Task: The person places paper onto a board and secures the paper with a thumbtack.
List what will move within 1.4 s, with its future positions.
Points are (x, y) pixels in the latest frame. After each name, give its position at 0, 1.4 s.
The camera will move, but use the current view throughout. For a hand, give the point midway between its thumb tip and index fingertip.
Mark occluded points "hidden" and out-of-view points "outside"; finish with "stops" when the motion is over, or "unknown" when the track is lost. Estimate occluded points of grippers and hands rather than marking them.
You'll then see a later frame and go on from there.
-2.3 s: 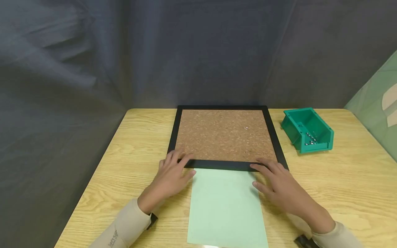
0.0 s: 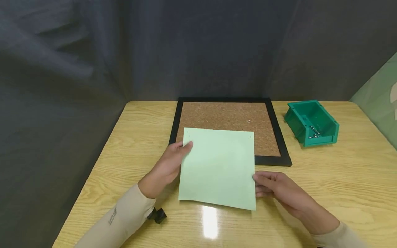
light green paper sheet: (218, 167) (222, 126)
left hand: (198, 144) (201, 125)
right hand: (255, 177) (253, 129)

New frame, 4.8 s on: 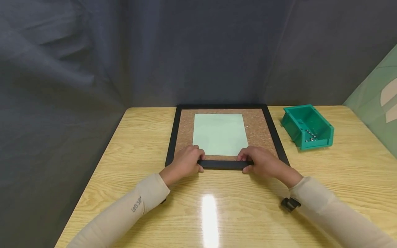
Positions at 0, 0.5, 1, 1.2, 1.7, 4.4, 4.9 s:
black-framed cork board: (225, 134) (226, 142) (226, 147) stops
left hand: (208, 167) (209, 178) (209, 185) (209, 186) (207, 181) (200, 173) (200, 172)
right hand: (246, 167) (248, 178) (249, 185) stops

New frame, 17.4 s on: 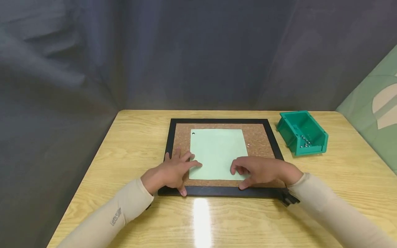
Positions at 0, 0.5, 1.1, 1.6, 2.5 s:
black-framed cork board: (223, 154) (224, 154) (224, 155) (223, 147) (221, 138)
left hand: (200, 180) (194, 192) (196, 195) (194, 181) (194, 168)
right hand: (242, 181) (259, 196) (263, 196) (258, 185) (255, 171)

